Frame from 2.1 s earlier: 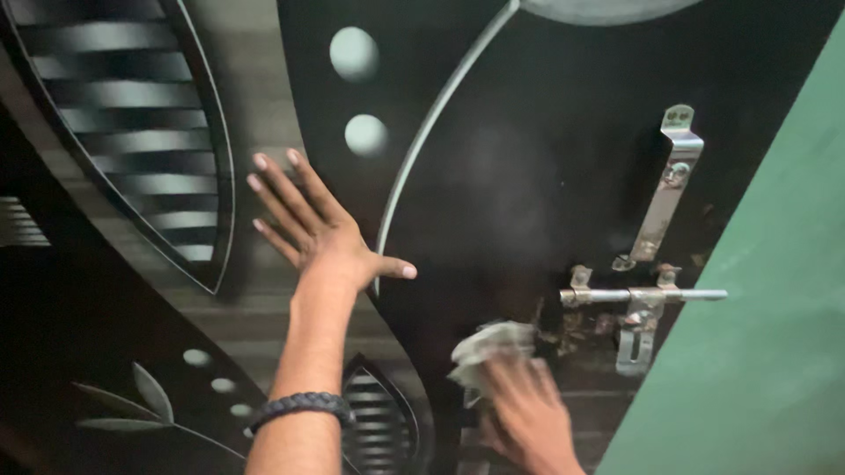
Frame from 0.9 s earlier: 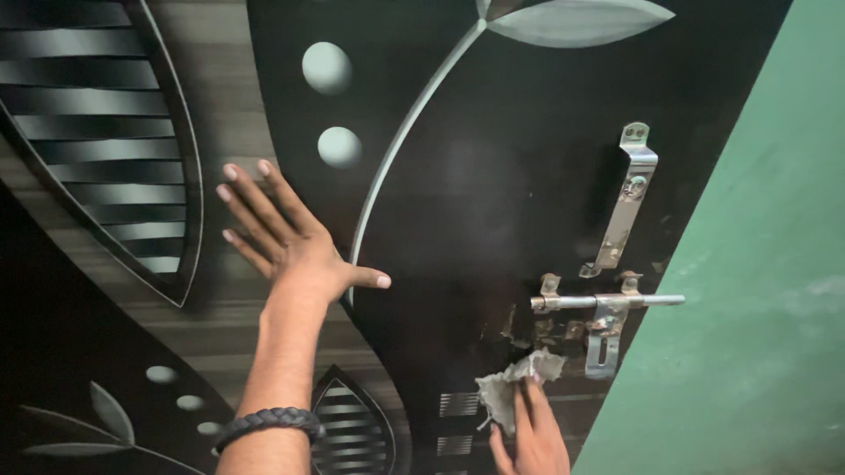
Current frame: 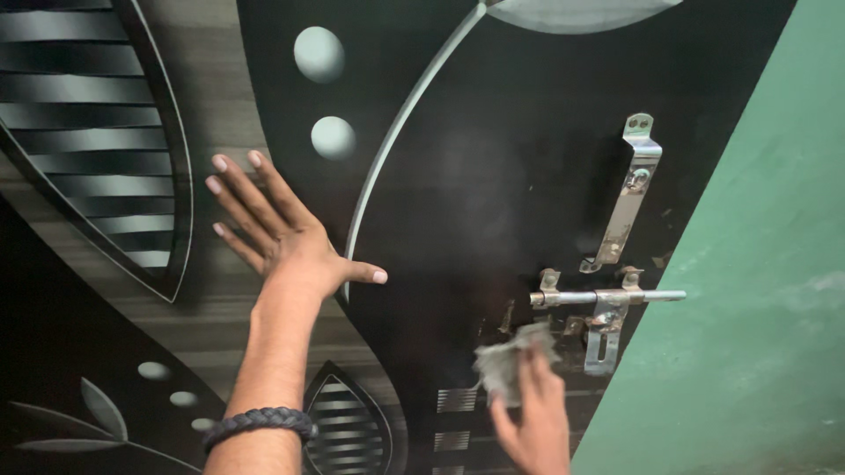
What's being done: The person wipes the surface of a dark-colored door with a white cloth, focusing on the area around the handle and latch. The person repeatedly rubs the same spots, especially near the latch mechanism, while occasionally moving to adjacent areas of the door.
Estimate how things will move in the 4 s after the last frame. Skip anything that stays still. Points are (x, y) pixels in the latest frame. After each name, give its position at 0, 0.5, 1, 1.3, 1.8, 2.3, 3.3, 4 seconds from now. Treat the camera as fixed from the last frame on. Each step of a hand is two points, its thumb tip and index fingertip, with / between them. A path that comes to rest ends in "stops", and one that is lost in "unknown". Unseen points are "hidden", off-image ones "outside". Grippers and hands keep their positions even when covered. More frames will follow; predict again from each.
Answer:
white cloth: (515, 362) (469, 375) (478, 361) (472, 356) (461, 368) (447, 372) (436, 368) (433, 362)
right hand: (499, 398)/(528, 349) (461, 418)/(474, 365) (449, 395)/(479, 352) (453, 386)/(483, 343) (436, 405)/(466, 350) (432, 412)/(451, 362) (414, 414)/(436, 359) (420, 415)/(433, 357)

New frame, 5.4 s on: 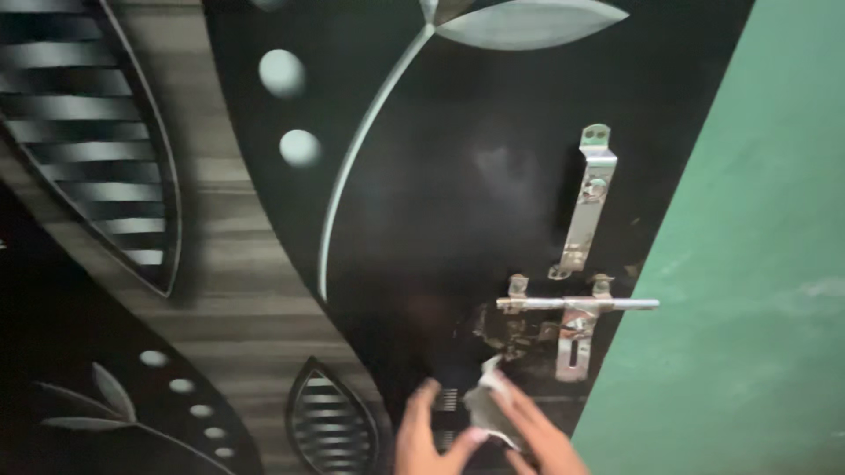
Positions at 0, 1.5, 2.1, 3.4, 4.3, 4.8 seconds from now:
white cloth: (488, 402) (445, 414) (443, 157) (482, 234) (463, 214) (486, 163)
left hand: (481, 431)/(432, 377) (455, 423)/(452, 416) (522, 225)/(439, 148) (493, 268)/(538, 217) (487, 261)/(517, 192) (503, 212)/(535, 136)
right hand: (510, 449)/(493, 391) (448, 473)/(436, 444) (500, 441)/(493, 394) (516, 417)/(494, 384) (593, 158)/(607, 198) (591, 169)/(606, 203)

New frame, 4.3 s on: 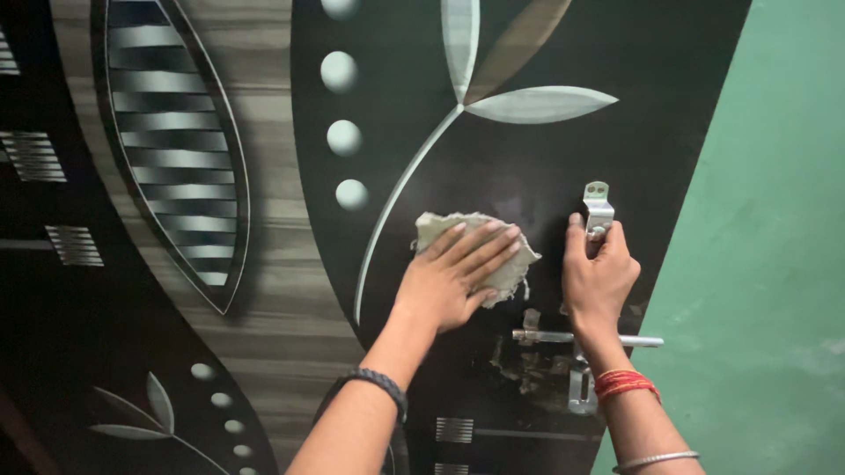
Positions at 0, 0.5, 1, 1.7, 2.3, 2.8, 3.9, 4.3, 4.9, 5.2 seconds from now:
white cloth: (475, 256) (494, 217) (516, 174) (565, 127) (559, 50) hidden (362, 317) (366, 296) (510, 236) (493, 255)
left hand: (494, 296)/(518, 240) (506, 255)/(530, 198) (528, 214)/(555, 154) (580, 173)/(617, 105) (578, 89)/(599, 14) unknown
right hand: (577, 217)/(589, 247) (576, 225)/(590, 252) (580, 230)/(592, 253) (577, 234)/(590, 256) (575, 234)/(587, 259) (575, 234)/(588, 257) (571, 238)/(586, 262) (575, 237)/(588, 263) (505, 300)/(508, 249) (466, 299)/(464, 251)

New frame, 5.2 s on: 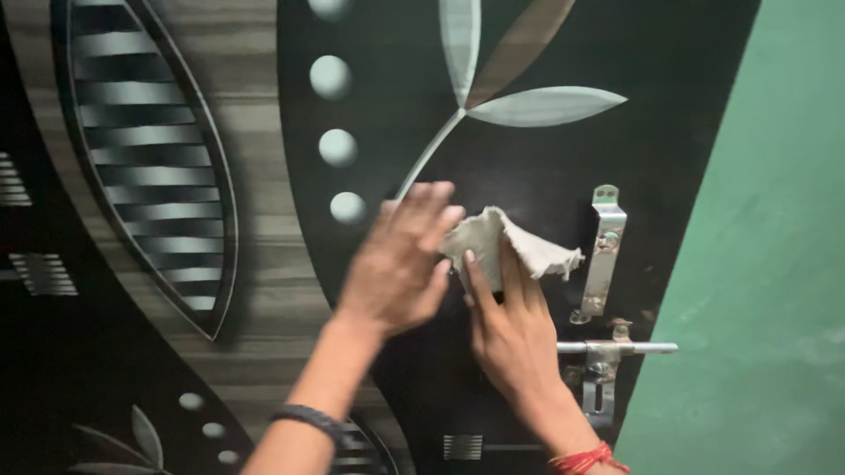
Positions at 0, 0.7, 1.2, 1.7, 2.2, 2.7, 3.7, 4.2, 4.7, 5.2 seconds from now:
white cloth: (506, 251) (530, 234) (529, 260) (516, 259) (561, 105) (642, 274) (669, 124) (419, 219) (587, 66) outside
left hand: (438, 267)/(445, 206) (384, 342)/(390, 217) (382, 338)/(388, 215) (380, 339)/(386, 216) (382, 342)/(385, 219) (381, 337)/(384, 213) (387, 336)/(389, 212) (381, 333)/(382, 219) (383, 337)/(388, 213) (377, 327)/(384, 220)
right hand: (479, 299)/(476, 248) (488, 293)/(500, 213) (474, 272)/(554, 232) (447, 290)/(504, 238) (520, 166)/(536, 105) (619, 326)/(610, 269) (656, 181)/(635, 107) (431, 278)/(389, 238) (534, 133)/(538, 56) (444, 82)/outside

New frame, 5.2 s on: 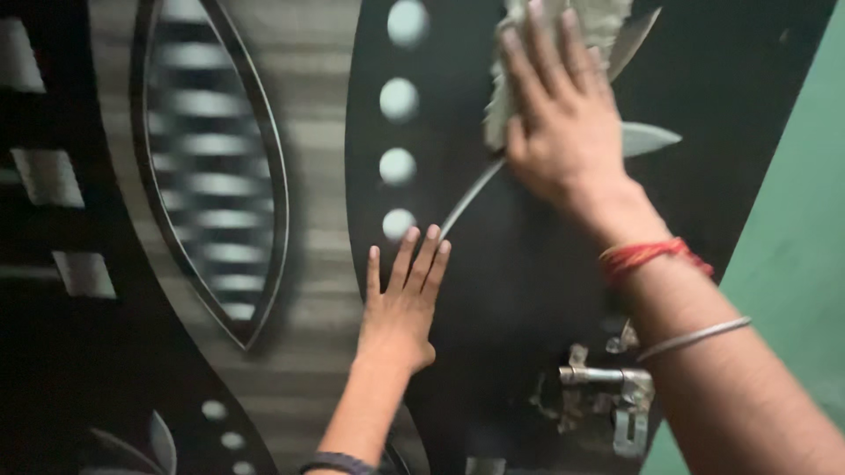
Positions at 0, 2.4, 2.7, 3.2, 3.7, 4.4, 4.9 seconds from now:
white cloth: (557, 53) hidden (189, 64) (202, 91) (220, 142) (242, 199) (251, 239)
right hand: (519, 122)/(502, 40) (419, 284)/(408, 249) (419, 283)/(409, 248) (416, 288)/(406, 250) (419, 290)/(410, 252) (421, 296)/(414, 258) (423, 303)/(413, 261)

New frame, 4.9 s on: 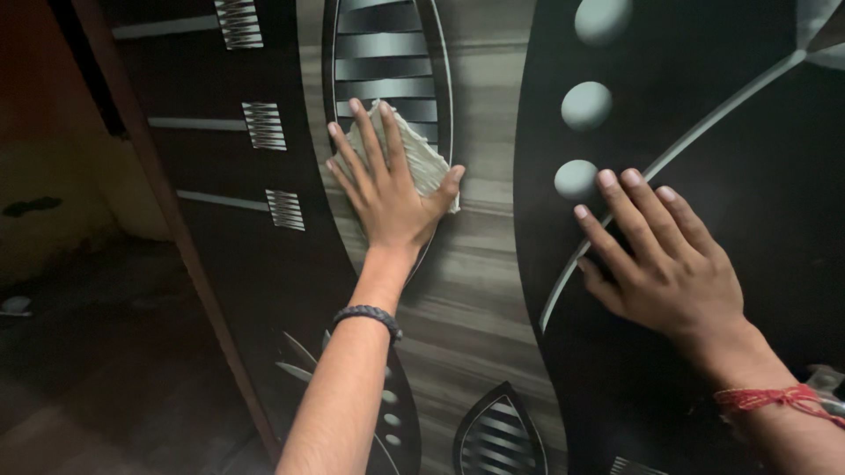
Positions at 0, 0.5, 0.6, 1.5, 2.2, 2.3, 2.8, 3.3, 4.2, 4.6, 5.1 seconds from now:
white cloth: (395, 161) (396, 205) (398, 219) (426, 330) (476, 70) (473, 123) (425, 243) (291, 259) (563, 204) (570, 220) (594, 184)
left hand: (464, 175)/(385, 109) (459, 221)/(388, 160) (458, 233)/(389, 174) (463, 332)/(399, 294) (520, 64)/(454, 5) (518, 129)/(459, 75) (467, 253)/(418, 202) (301, 242)/(260, 251) (597, 256)/(578, 156) (471, 283)/(382, 185) (432, 320)/(394, 204)
right hand: (583, 266)/(581, 210) (584, 268)/(580, 212) (583, 271)/(579, 213) (575, 267)/(575, 215) (576, 256)/(576, 207) (577, 255)/(576, 206) (590, 255)/(586, 201) (588, 262)/(584, 202) (579, 270)/(562, 220) (575, 267)/(561, 220) (541, 314)/(554, 213)

